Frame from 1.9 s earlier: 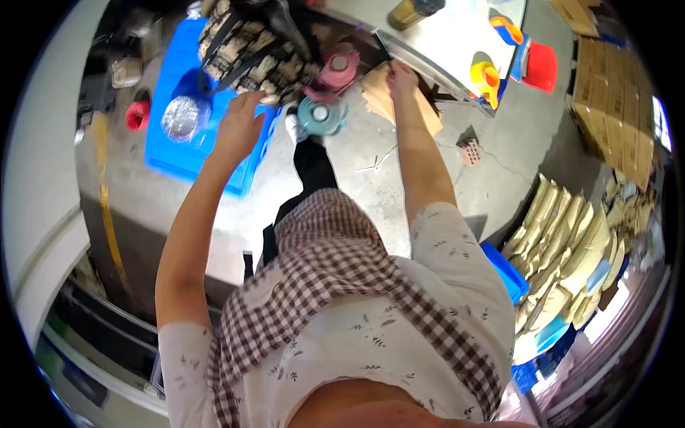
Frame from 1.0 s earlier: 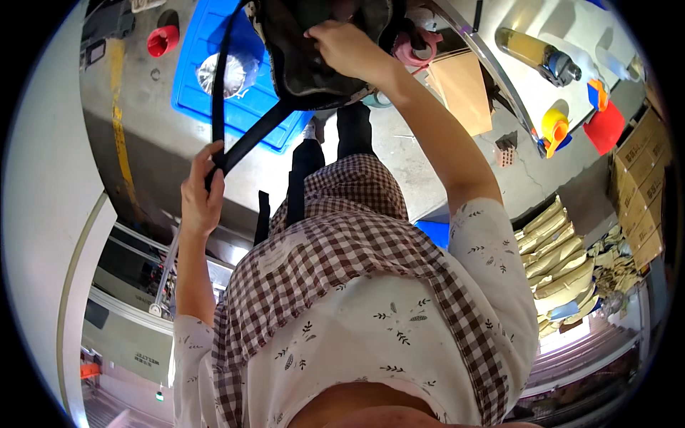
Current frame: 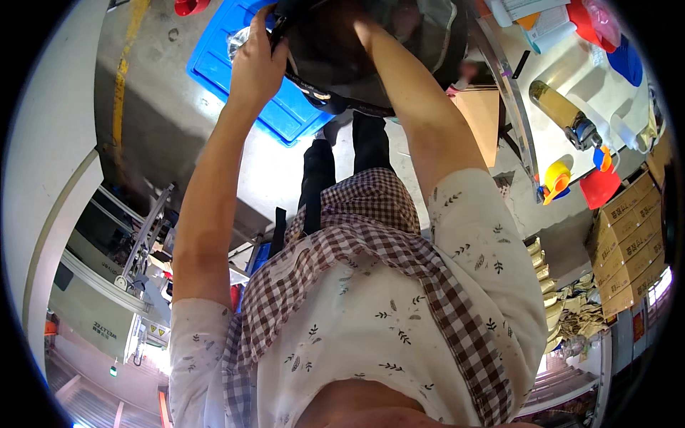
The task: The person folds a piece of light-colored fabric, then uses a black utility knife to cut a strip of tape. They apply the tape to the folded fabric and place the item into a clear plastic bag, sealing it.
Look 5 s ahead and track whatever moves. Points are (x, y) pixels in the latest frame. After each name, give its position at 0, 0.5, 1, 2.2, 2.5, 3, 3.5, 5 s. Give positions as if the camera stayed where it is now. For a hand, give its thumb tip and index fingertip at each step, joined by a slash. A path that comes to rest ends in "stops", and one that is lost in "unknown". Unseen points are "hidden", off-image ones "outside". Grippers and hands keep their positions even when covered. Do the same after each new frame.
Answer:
black tote bag with bear pattern: (364, 56) outside stops
cream paper tissue: hidden (354, 368) outside outside hidden outside outside outside
cream paper tissue: hidden hidden outside (418, 160) hidden hidden hidden hidden
left hand: (282, 37)/(268, 6) (342, 394)/outside outside unknown
right hand: (340, 24)/(338, 7) (473, 359)/(509, 278) outside (399, 209)/(406, 140) (496, 133)/(511, 73) unknown

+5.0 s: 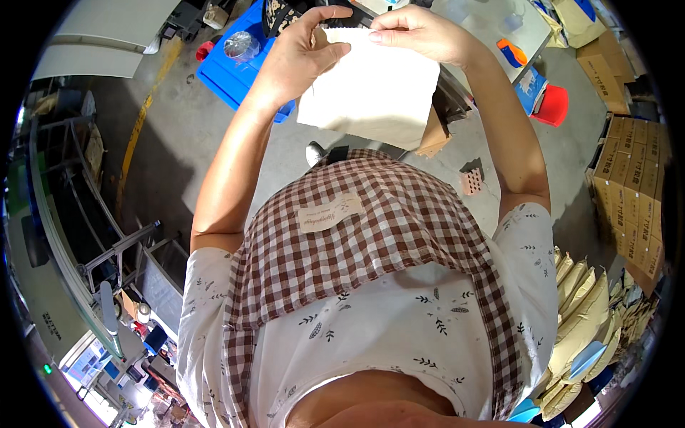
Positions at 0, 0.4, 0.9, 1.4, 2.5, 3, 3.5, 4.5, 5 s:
cream paper tissue: (369, 88) (354, 101) (366, 103) (374, 91) (370, 79) (368, 98) (369, 83) (358, 66) (367, 94)
left hand: (343, 52)/(349, 19) (341, 46)/(349, 13) (350, 51)/(373, 5) (350, 54)/outside (345, 55)/(346, 0) (346, 56)/outside (343, 43)/(343, 0) (300, 45)/(316, 36) (296, 43)/(319, 17)
right hand: (380, 46)/(374, 45) (354, 47)/(363, 54) (361, 44)/(354, 46) (363, 53)/(366, 59) (374, 47)/(367, 37) (383, 27)/(366, 25) (375, 30)/(355, 19) (407, 34)/(397, 36) (401, 43)/(394, 55)

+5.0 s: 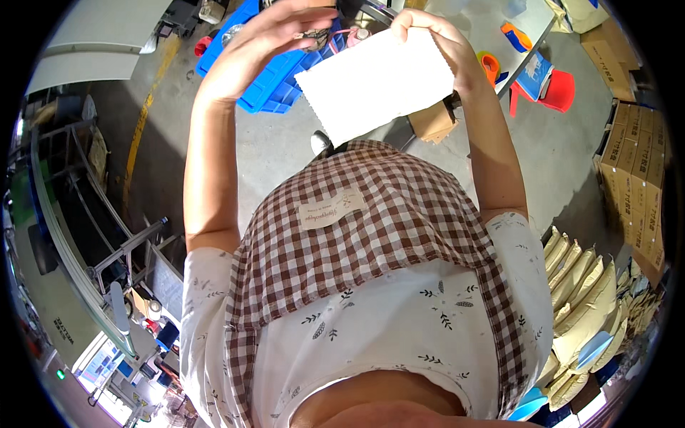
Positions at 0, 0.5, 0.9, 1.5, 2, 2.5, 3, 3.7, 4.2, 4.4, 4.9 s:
left hand: (300, 28)/(324, 1) (369, 58)/(370, 51) (369, 71)/(372, 43) (365, 70)/(370, 66) (367, 71)/(365, 62) (368, 67)/(369, 67) (369, 74)/(360, 76) (371, 67)/(368, 64) (371, 63)/(365, 57) (363, 59)/(359, 50) (368, 56)/(362, 46)
right hand: (412, 31)/(403, 43) (407, 42)/(390, 53) (403, 42)/(387, 51) (400, 44)/(385, 49) (382, 53)/(379, 49) (380, 62)/(379, 54) (377, 72)/(377, 68) (376, 59)/(373, 57) (379, 57)/(384, 56) (377, 49)/(379, 52) (380, 53)/(371, 47)

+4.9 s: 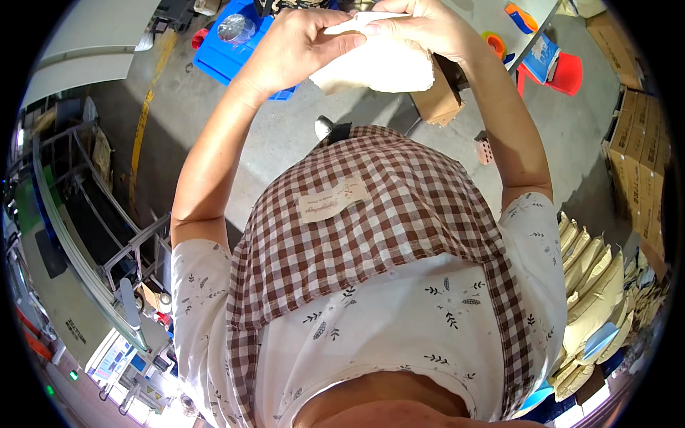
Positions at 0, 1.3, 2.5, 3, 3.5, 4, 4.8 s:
cream paper tissue: (375, 59) (381, 58) (378, 57) (376, 67) (365, 63) (340, 68) (295, 49)
left hand: (361, 38)/(355, 26) (358, 32)/(347, 25) (355, 39)/(354, 30) (353, 57)/(362, 42) (346, 49)/(351, 37) (353, 54)/(355, 34) (309, 28)/(317, 33)
right hand: (375, 34)/(366, 28) (369, 23)/(356, 24) (377, 47)/(370, 46) (381, 53)/(372, 55) (374, 52)/(365, 48) (366, 51)/(371, 59) (378, 37)/(370, 44)

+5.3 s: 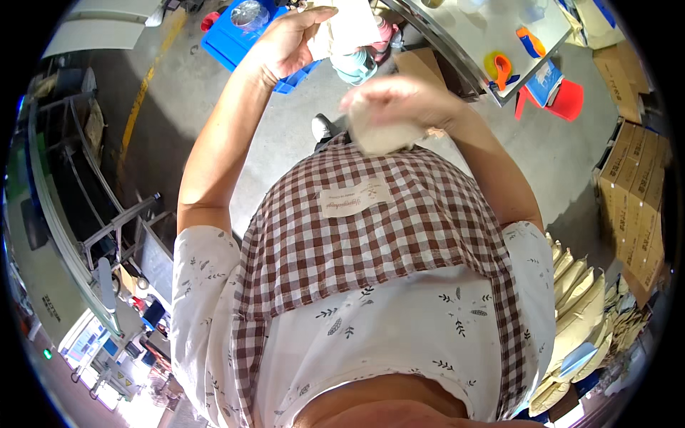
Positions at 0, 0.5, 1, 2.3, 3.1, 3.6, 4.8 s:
flat black blade: hidden (406, 0) (406, 0) (406, 0) hidden hidden outside
cream paper tissue: (342, 28) (316, 25) (274, 27) (226, 62) (438, 53) (429, 52) (428, 85)
left hand: (326, 12)/(349, 13) (285, 4)/(312, 2) (240, 13)/(271, 6) (186, 59)/(220, 38) (425, 32)/(429, 31) (411, 33)/(418, 39) (418, 80)/(420, 82)
right hand: (370, 128)/(343, 116) (306, 162)/(303, 165) (300, 169)/(283, 169) (445, 176)/(443, 175) (479, 186)/(476, 184) (476, 44)/(474, 39) outside

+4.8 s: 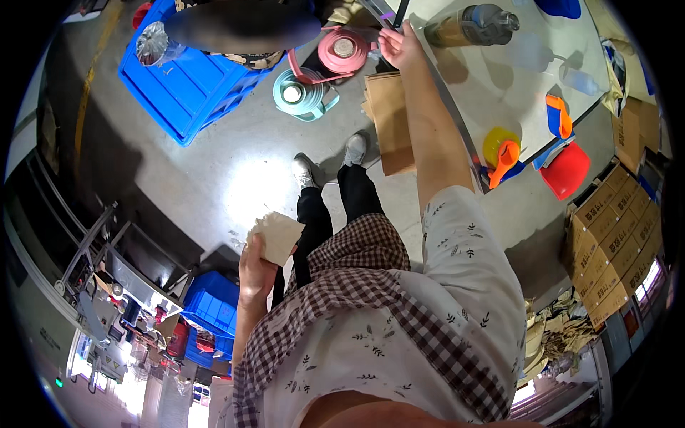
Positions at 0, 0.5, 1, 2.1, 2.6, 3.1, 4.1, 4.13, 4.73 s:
flat black blade: (400, 13) (370, 23) (50, 351) hidden hidden hidden hidden hidden hidden
cream paper tissue: (276, 236) (270, 245) (82, 293) hidden hidden (50, 354) stops
left hand: (254, 233)/(271, 219) (247, 243)/(261, 225) (78, 298)/(99, 300) unknown
right hand: (405, 20)/(382, 30) (379, 36)/(362, 38) (94, 354)/(110, 338) unknown

